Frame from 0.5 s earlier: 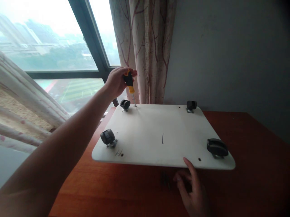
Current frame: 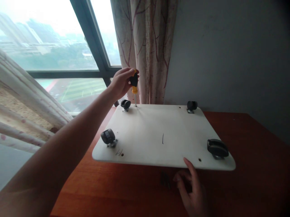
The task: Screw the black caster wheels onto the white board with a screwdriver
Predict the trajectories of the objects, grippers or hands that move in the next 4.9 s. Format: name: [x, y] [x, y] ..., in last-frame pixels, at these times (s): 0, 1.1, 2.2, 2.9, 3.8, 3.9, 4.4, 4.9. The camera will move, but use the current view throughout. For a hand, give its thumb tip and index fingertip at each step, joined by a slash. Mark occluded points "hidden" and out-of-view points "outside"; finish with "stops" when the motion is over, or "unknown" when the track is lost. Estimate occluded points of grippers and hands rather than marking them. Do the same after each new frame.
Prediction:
left hand: [135, 71]/[136, 73] [136, 73]/[131, 72] [138, 81]/[137, 63] [137, 81]/[141, 65] [134, 82]/[136, 66] [135, 82]/[135, 68] [138, 82]/[136, 69] [135, 81]/[135, 71]
right hand: [179, 177]/[182, 160] [178, 177]/[181, 160] [178, 177]/[181, 160] [179, 178]/[182, 160] [179, 176]/[181, 159] [179, 176]/[182, 159] [181, 177]/[182, 157] [141, 114]/[142, 110]

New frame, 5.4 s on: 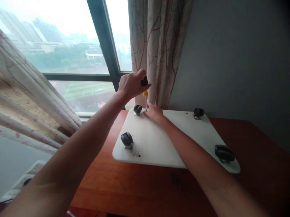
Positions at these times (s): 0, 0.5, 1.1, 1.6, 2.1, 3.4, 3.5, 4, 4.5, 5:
yellow and black screwdriver: [145, 92] [137, 95] [139, 101] [139, 116] [135, 128] [139, 140] [142, 145] outside [215, 203] [206, 192]
single metal screw: [147, 109] [146, 108] [146, 105] [181, 174] [181, 185] hidden hidden hidden hidden hidden
bunch of dark screws: [177, 180] [177, 180] [177, 180] [177, 180] [177, 180] [168, 180] [166, 181] [171, 180] stops
left hand: [149, 86]/[146, 76] [138, 87]/[134, 77] [142, 93]/[134, 85] [139, 108]/[131, 101] [133, 122]/[125, 114] [134, 136]/[124, 126] [135, 141]/[125, 132] [180, 216]/[172, 192] [155, 188]/[163, 182] [166, 188]/[171, 181]
right hand: [144, 112]/[148, 108] [146, 109]/[145, 109] [145, 107]/[146, 106] [187, 176]/[186, 178] [187, 186]/[184, 187] [170, 188]/[163, 178] [170, 188]/[165, 176] outside/[197, 212] [217, 210]/[206, 204] [212, 197]/[191, 182]

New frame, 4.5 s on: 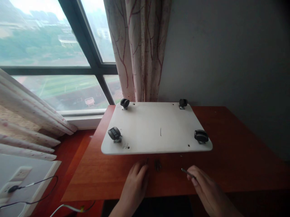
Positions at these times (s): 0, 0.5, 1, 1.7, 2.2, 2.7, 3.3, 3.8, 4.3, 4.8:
yellow and black screwdriver: [192, 176] [188, 169] [185, 167] [168, 168] [167, 169] [164, 168] stops
bunch of dark screws: [158, 165] [158, 166] [157, 166] hidden hidden hidden [138, 171] [135, 167] stops
left hand: [145, 174]/[151, 167] [154, 172]/[159, 165] [155, 171]/[159, 167] [137, 171]/[141, 167] [137, 172]/[141, 167] [136, 172]/[140, 167] [135, 174]/[138, 164] [131, 170]/[130, 163] [122, 163]/[122, 163] [110, 155]/[110, 155]
right hand: [193, 181]/[185, 178] [192, 172]/[176, 163] [187, 168]/[174, 162] [167, 171]/[161, 168] [174, 172]/[166, 165] [173, 169]/[165, 165] [186, 170]/[184, 160] [190, 167]/[188, 163] [198, 163]/[195, 160] [205, 131]/[201, 132]

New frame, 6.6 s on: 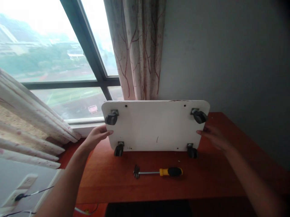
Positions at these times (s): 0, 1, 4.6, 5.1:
white board with caster wheels: [156, 128] [154, 131] [155, 136] [155, 137]
left hand: [114, 132]/[115, 128] [119, 128]/[119, 127] [121, 129]/[123, 129] [120, 130]/[122, 130]
right hand: [197, 131]/[196, 127] [191, 130]/[188, 131] [180, 120]/[177, 120] [184, 125]/[182, 126]

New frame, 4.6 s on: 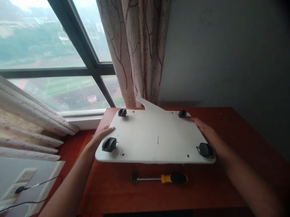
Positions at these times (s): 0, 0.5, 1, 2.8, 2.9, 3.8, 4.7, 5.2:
white board with caster wheels: [155, 134] [156, 136] [155, 137] [148, 137] [149, 139] [149, 141] [149, 142] [150, 137]
white scalloped rail: [153, 107] [153, 107] [153, 107] [153, 107] [153, 107] [153, 107] [161, 93] [163, 89]
right hand: [185, 117]/[181, 118] [190, 123]/[187, 124] [192, 125]/[190, 125] [207, 147]/[197, 141] [207, 147]/[197, 141] [207, 126]/[197, 118] unknown

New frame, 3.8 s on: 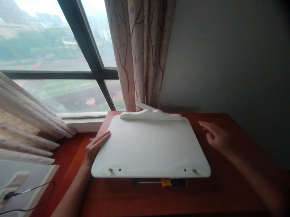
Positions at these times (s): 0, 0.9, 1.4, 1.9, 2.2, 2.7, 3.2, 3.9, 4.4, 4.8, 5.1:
white board with caster wheels: [150, 143] [150, 144] [151, 140] [152, 133] stops
white scalloped rail: [151, 108] [161, 99] [166, 95] [156, 137] [151, 145] [154, 145] stops
white scalloped rail: [151, 116] [148, 116] [151, 113] [150, 110] [150, 110] [150, 110] [150, 109] [150, 109] [151, 107] [151, 116] [150, 121]
left hand: [106, 143]/[109, 135] [105, 143]/[110, 135] [107, 139]/[111, 131] [107, 135]/[112, 128] [108, 133]/[112, 127] [119, 119]/[118, 111] [124, 112]/[123, 109] [124, 111]/[123, 108] [123, 109]/[122, 106] [121, 117]/[119, 113] [119, 122]/[120, 117]

